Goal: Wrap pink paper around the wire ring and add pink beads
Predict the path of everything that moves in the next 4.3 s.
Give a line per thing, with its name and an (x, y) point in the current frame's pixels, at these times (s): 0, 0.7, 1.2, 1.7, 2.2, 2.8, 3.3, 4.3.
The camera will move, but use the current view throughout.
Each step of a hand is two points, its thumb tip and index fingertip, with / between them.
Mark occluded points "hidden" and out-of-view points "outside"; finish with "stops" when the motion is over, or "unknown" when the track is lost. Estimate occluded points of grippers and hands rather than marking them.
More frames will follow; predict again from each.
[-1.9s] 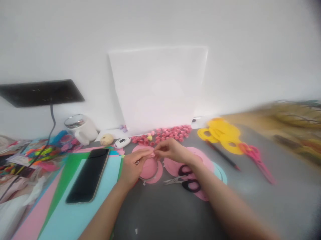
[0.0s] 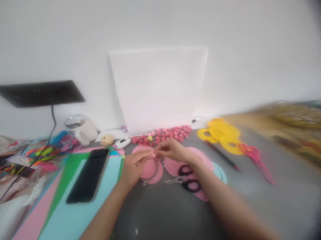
left hand: (150, 155)/(155, 156) (150, 156)/(154, 155) (150, 155)/(154, 155) (150, 156)/(155, 156) (150, 155)/(153, 151) (151, 157)/(153, 152) (150, 159)/(156, 155) (150, 162)/(157, 156)
right hand: (154, 154)/(155, 158) (155, 153)/(154, 158) (155, 155)/(154, 158) (155, 155)/(155, 158) (155, 152)/(155, 150) (154, 148)/(154, 146) (154, 151)/(152, 153) (155, 152)/(153, 154)

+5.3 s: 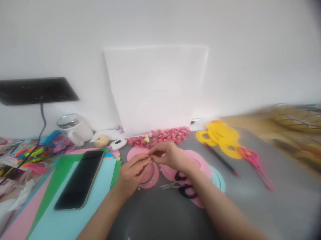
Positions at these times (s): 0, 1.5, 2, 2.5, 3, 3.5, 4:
rolled pink paper rose: (149, 157) (149, 157) (149, 157) (149, 157) (142, 152) (145, 152) (147, 153)
left hand: (147, 164)/(153, 162) (146, 164)/(152, 161) (146, 164)/(152, 161) (146, 165)/(153, 161) (141, 157)/(141, 152) (142, 158)/(142, 152) (145, 160)/(146, 154)
right hand: (153, 158)/(148, 158) (152, 158)/(148, 157) (152, 157)/(147, 156) (152, 157)/(148, 157) (156, 150)/(158, 154) (151, 153)/(151, 152) (148, 153)/(157, 149)

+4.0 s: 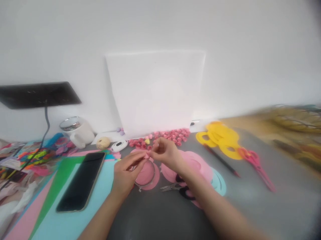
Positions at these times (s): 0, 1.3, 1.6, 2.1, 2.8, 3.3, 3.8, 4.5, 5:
rolled pink paper rose: (148, 155) (141, 154) (142, 155) (147, 157) (144, 155) (143, 157) (144, 154) (141, 158) (145, 155)
left hand: (146, 161)/(147, 155) (139, 153)/(137, 148) (139, 153)/(139, 151) (145, 157)/(146, 152) (144, 157)/(144, 152) (143, 156)/(142, 153) (142, 154)/(143, 151) (142, 156)/(143, 157) (142, 155)/(143, 151)
right hand: (149, 154)/(157, 150) (155, 147)/(153, 154) (152, 165)/(157, 170) (146, 161)/(139, 155) (147, 158)/(145, 158) (144, 160)/(142, 159) (146, 158)/(144, 152) (143, 164)/(141, 159) (146, 157)/(142, 151)

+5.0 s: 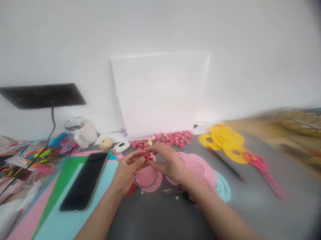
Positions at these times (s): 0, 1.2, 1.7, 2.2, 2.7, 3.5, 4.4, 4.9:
rolled pink paper rose: (147, 157) (159, 146) (158, 146) (158, 146) hidden hidden hidden hidden
pink paper spiral strip: (195, 165) (195, 165) (195, 165) (195, 165) (195, 165) (190, 169) (136, 172) (136, 174)
left hand: (145, 157)/(146, 152) (149, 159)/(148, 159) (146, 160)/(147, 158) (145, 160)/(147, 157) (145, 161)/(147, 160) (147, 162)/(149, 161) (142, 155)/(146, 160) (146, 157)/(151, 164)
right hand: (149, 159)/(145, 153) (165, 152)/(165, 151) (164, 150)/(163, 151) (163, 150)/(163, 152) (169, 142)/(168, 144) (185, 157)/(185, 157) (158, 148)/(152, 151) unknown

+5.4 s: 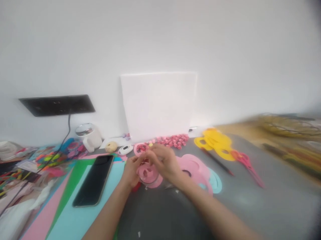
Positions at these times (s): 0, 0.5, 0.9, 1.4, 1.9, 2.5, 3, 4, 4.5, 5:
pink paper spiral strip: (145, 163) (153, 150) (159, 154) (154, 157) (156, 163) stops
right hand: (144, 159)/(144, 166) (166, 149)/(159, 151) (162, 138)/(156, 144) (157, 148)/(156, 154) (154, 152)/(154, 157) (152, 154)/(152, 158) (154, 152)/(150, 153) stops

